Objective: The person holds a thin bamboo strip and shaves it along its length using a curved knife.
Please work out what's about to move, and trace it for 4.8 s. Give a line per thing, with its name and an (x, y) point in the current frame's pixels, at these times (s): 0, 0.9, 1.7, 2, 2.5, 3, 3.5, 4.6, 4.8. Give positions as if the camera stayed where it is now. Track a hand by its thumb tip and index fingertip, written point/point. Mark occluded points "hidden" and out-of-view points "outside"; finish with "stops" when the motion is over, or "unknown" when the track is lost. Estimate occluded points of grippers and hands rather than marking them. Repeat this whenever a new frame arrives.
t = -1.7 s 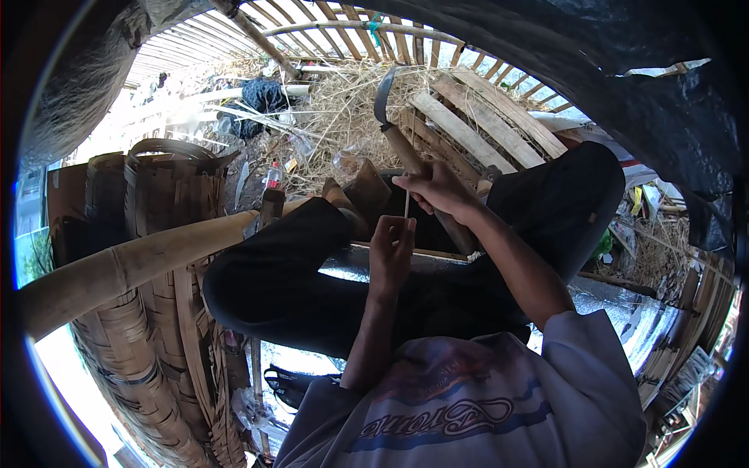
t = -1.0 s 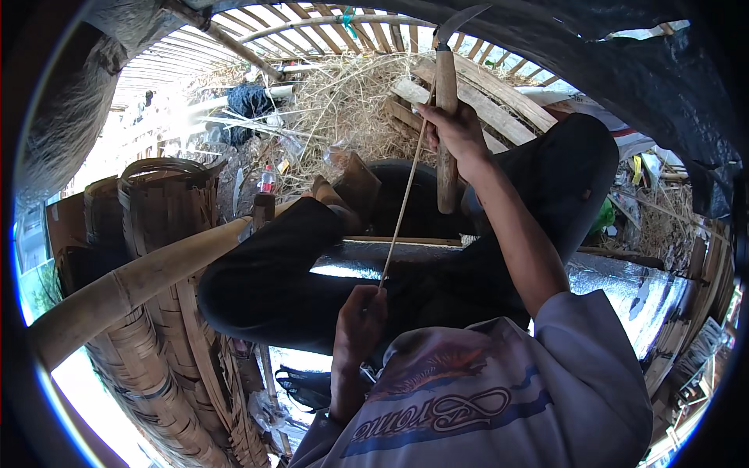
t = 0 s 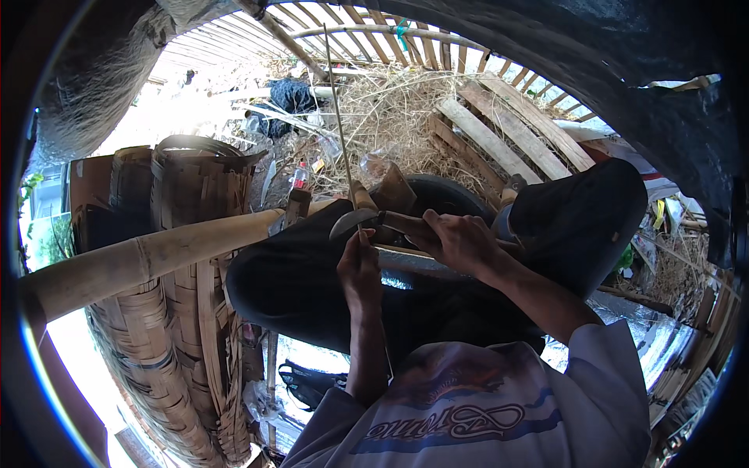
thin bamboo strip: (344, 152) (376, 125) (351, 129) (346, 129) (342, 139) (353, 133) (346, 138) (335, 142) (336, 141)
curved knife with wooden handle: (410, 226) (433, 157) (423, 223) (420, 223) (423, 245) (424, 230) (418, 218) stops
left hand: (366, 236)/(374, 231) (388, 232)/(390, 227) (373, 229)/(379, 225) (369, 226)/(375, 222) (356, 230)/(357, 229) (371, 229)/(378, 231) (367, 229)/(374, 228) (359, 227)/(366, 229) (356, 225)/(363, 226)
right hand: (416, 235)/(434, 221) (439, 170)/(447, 177) (427, 237)/(447, 228) (427, 231)/(448, 223) (431, 260)/(450, 244) (429, 243)/(450, 233) (425, 234)/(446, 224) (425, 232)/(444, 223) (425, 226)/(444, 218)

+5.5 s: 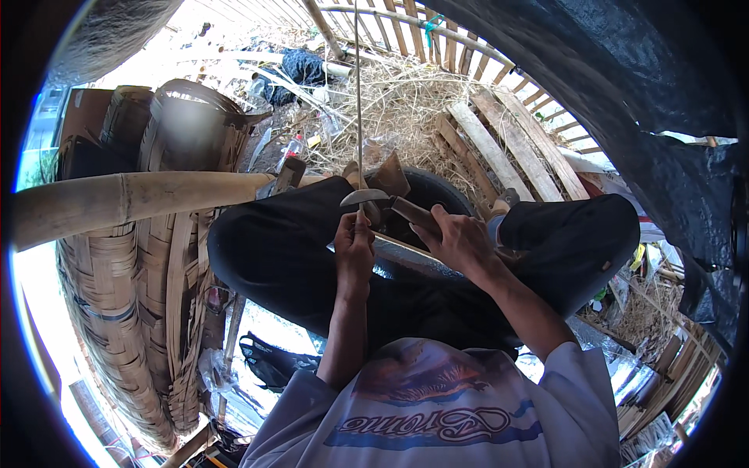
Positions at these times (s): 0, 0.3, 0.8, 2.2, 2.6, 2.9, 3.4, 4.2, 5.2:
thin bamboo strip: (358, 103) (362, 110) (368, 119) (379, 114) (406, 123) (401, 125) (381, 114) stops
curved knife with wooden handle: (417, 215) (416, 200) (427, 188) (438, 173) (446, 159) (486, 140) (432, 199) (440, 193) (439, 197)
left hand: (361, 214)/(370, 222) (366, 214)/(373, 223) (370, 215)/(376, 224) (373, 218)/(381, 226) (385, 242)/(390, 244) (384, 243)/(391, 248) (375, 225)/(384, 236) stops
right hand: (419, 224)/(440, 219) (419, 210)/(439, 209) (435, 188)/(453, 190) (438, 183)/(456, 184) (444, 172)/(461, 175) (481, 139)/(477, 162) (430, 208)/(448, 200) (439, 205)/(460, 198) (437, 207)/(457, 200)

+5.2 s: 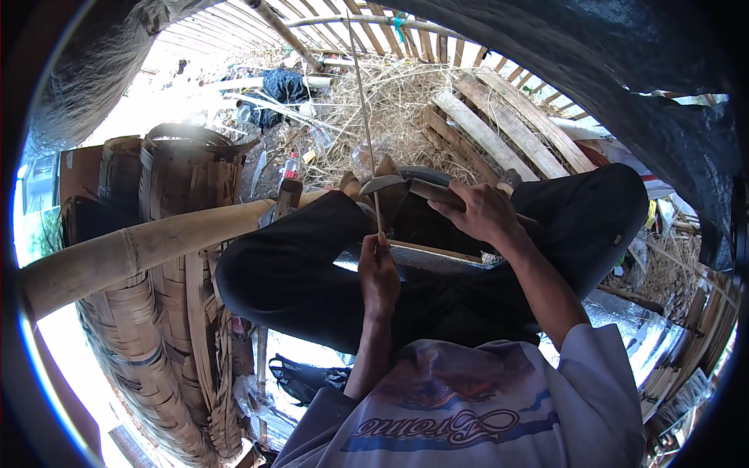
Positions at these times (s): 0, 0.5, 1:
curved knife with wooden handle: (437, 194) (436, 188) (434, 177)
right hand: (435, 206)/(456, 194) (435, 194)/(457, 189) (432, 189)/(454, 183)

